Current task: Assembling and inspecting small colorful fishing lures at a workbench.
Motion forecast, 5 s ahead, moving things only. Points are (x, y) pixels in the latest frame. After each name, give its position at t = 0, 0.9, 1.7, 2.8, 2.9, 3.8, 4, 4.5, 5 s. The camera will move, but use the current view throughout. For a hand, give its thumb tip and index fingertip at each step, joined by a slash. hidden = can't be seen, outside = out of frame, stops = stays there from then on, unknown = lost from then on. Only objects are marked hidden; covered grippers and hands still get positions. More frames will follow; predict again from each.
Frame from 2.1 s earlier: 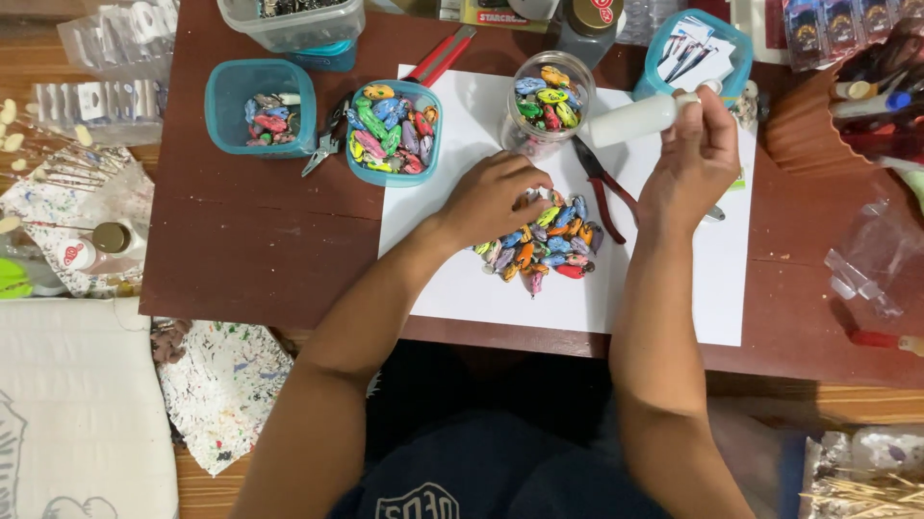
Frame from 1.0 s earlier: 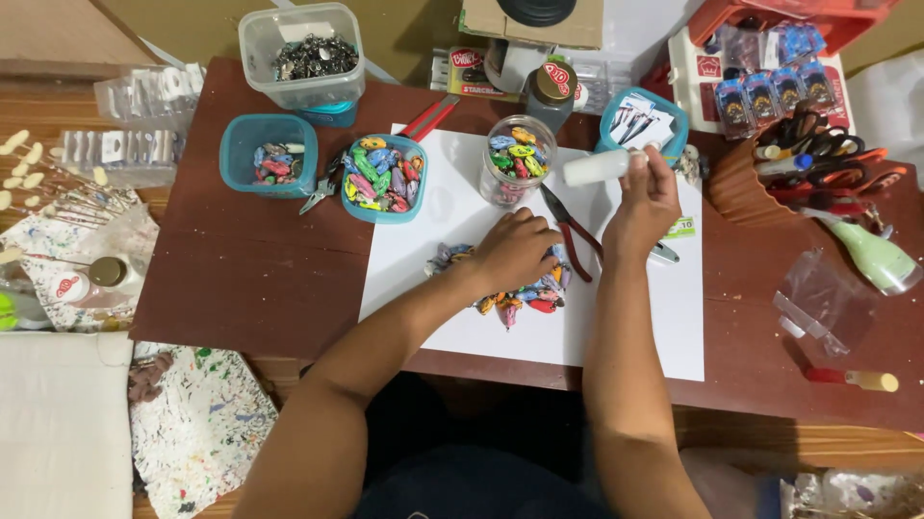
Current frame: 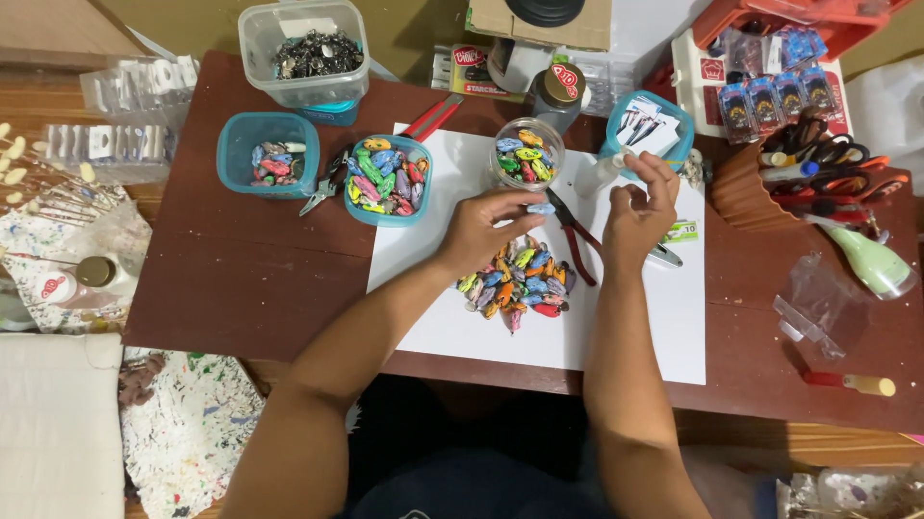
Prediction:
left hand: (539, 223)/(543, 200) (529, 209)/(535, 189) (524, 204)/(533, 191) (524, 205)/(532, 190) (523, 205)/(532, 190) (526, 203)/(536, 189) (526, 203)/(533, 184) (529, 204)/(532, 176) (527, 205)/(530, 177)
right hand: (617, 190)/(627, 160) (535, 211)/(537, 191) (530, 209)/(534, 194) (532, 212)/(547, 207) (532, 211)/(546, 203) (527, 212)/(537, 197) stops

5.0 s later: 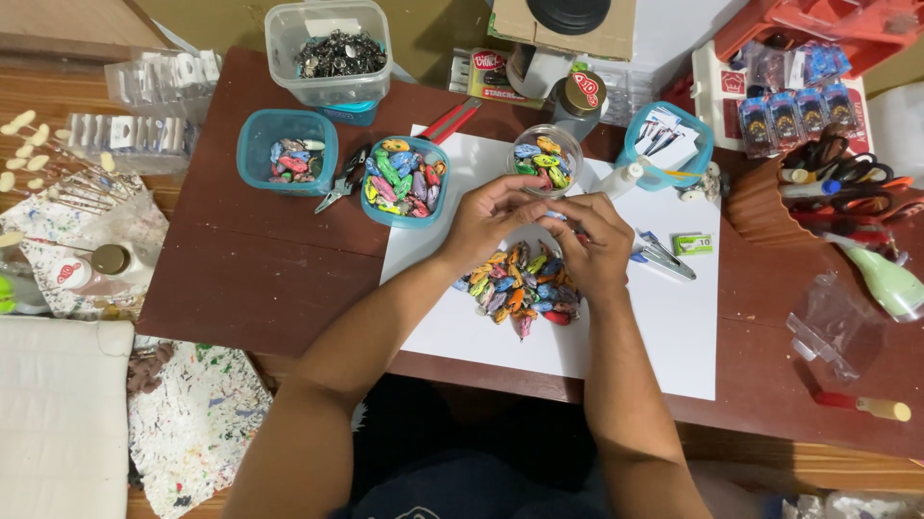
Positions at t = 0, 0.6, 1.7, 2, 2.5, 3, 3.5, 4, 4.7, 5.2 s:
left hand: (541, 206)/(544, 178) (542, 209)/(544, 178) (544, 209)/(545, 177) (544, 209)/(544, 176) (541, 203)/(554, 192) (536, 204)/(549, 198) (531, 204)/(545, 201) (544, 208)/(550, 182) (546, 214)/(549, 175) (545, 217)/(547, 172)
right hand: (539, 218)/(547, 197) (538, 217)/(544, 196) (539, 217)/(543, 195) (539, 216)/(544, 195) (549, 212)/(566, 201) (543, 213)/(541, 201) (545, 211)/(542, 191) (557, 209)/(580, 205) (558, 209)/(561, 200) (555, 212)/(562, 206)

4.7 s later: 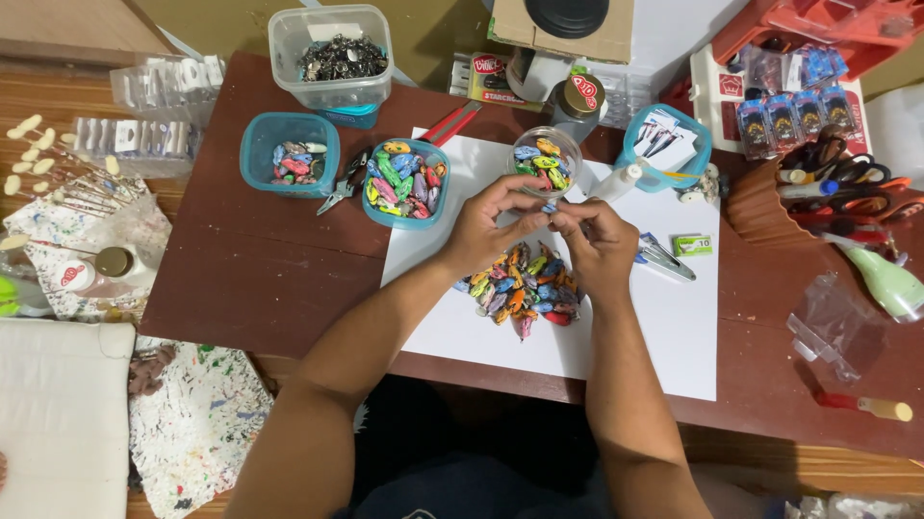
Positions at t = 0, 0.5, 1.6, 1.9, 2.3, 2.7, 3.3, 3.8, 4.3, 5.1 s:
left hand: (545, 220)/(548, 181) (544, 222)/(546, 178) (539, 209)/(552, 199) (541, 209)/(550, 201) (537, 209)/(547, 203) (539, 211)/(547, 205) (543, 217)/(545, 198) (551, 221)/(553, 195) stops

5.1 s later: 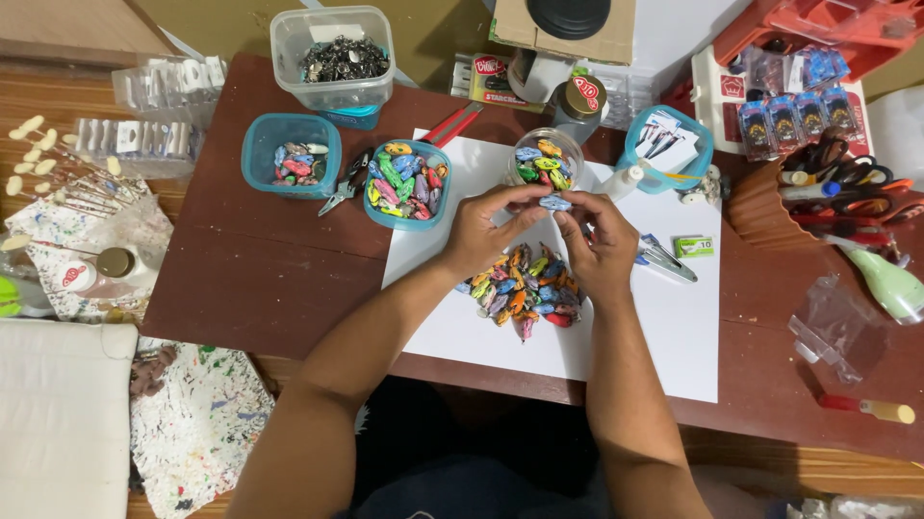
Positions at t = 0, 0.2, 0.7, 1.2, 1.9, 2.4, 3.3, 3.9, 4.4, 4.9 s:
light blue fishing lure: (554, 203) (554, 205) (557, 202) (558, 202) (557, 204) (555, 206) (576, 180) (557, 182) stops
left hand: (541, 211)/(549, 190) (542, 213)/(548, 191) (540, 211)/(548, 186) (542, 215)/(548, 185) (540, 213)/(546, 191) (541, 212)/(546, 191) (524, 187)/(523, 161) (526, 190)/(525, 167) (550, 255)/(555, 234) (538, 267)/(547, 250)
right hand: (559, 211)/(565, 194) (558, 212)/(564, 195) (561, 213)/(569, 194) (562, 213)/(570, 195) (560, 214)/(569, 196) (559, 212)/(568, 195) (578, 191)/(590, 180) (567, 188)/(566, 174) (604, 189)/(609, 175) (608, 188)/(611, 177)

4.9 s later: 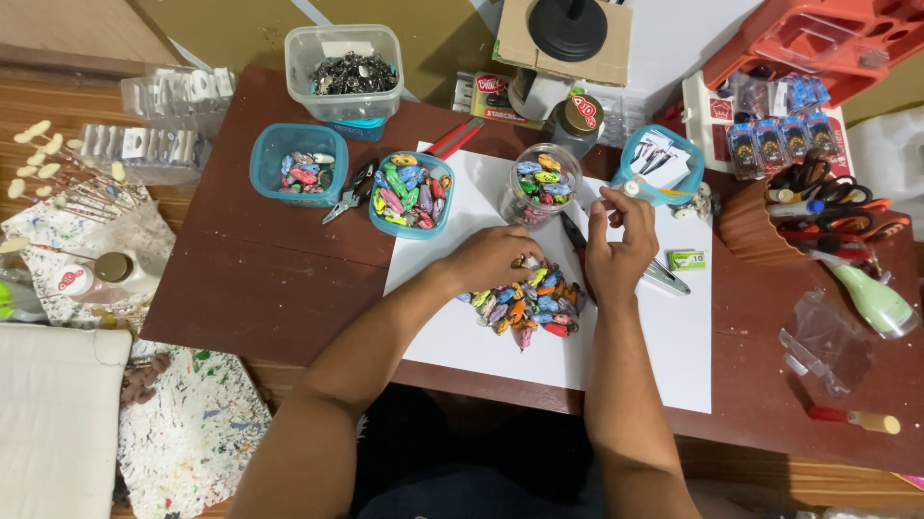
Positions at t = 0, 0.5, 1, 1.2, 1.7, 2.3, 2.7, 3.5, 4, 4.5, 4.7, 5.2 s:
pale silvery fishing lure: (528, 262) (528, 260) (535, 237) (543, 227) (557, 229) (551, 226) (553, 223) (553, 223) (555, 232) (557, 229) (556, 231) (554, 222)
left hand: (532, 276)/(541, 260) (529, 278)/(538, 262) (550, 252)/(546, 223) (549, 247)/(533, 217) (543, 226)/(536, 205) (539, 223)/(537, 205) (542, 223)/(540, 206) (542, 224)/(539, 203) (542, 225)/(539, 203) (542, 226)/(540, 198) (541, 226)/(539, 198) (536, 224)/(549, 212)
right hand: (600, 200)/(602, 190) (601, 199)/(603, 189) (599, 200)/(601, 189) (558, 226)/(572, 198) (541, 234)/(550, 219) (542, 235)/(544, 217) (542, 234)/(558, 228) (538, 233)/(550, 217) (534, 234)/(539, 212) (535, 235)/(543, 215) (536, 236)/(538, 217) (546, 230)/(562, 220)

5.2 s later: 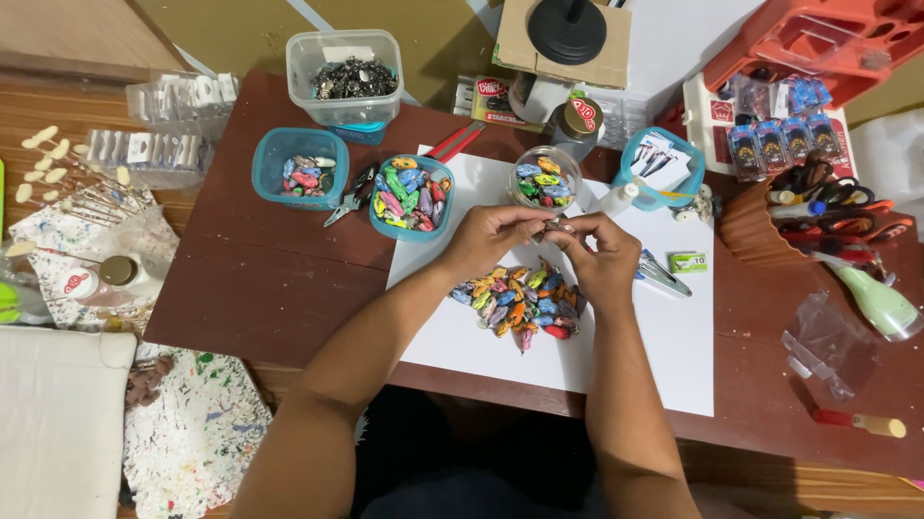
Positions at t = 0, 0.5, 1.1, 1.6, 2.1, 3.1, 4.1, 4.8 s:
left hand: (538, 226)/(551, 215) (538, 226)/(547, 217) (540, 227)/(550, 222) (531, 224)/(543, 224) (545, 234)/(547, 207) (546, 237)/(546, 187) (538, 226)/(547, 212) (541, 229)/(548, 205)
right hand: (548, 233)/(563, 222) (547, 232)/(567, 217) (536, 234)/(542, 222) (541, 234)/(536, 225) (568, 227)/(572, 215) (555, 230)/(550, 216) (541, 230)/(547, 214) (543, 234)/(551, 214)

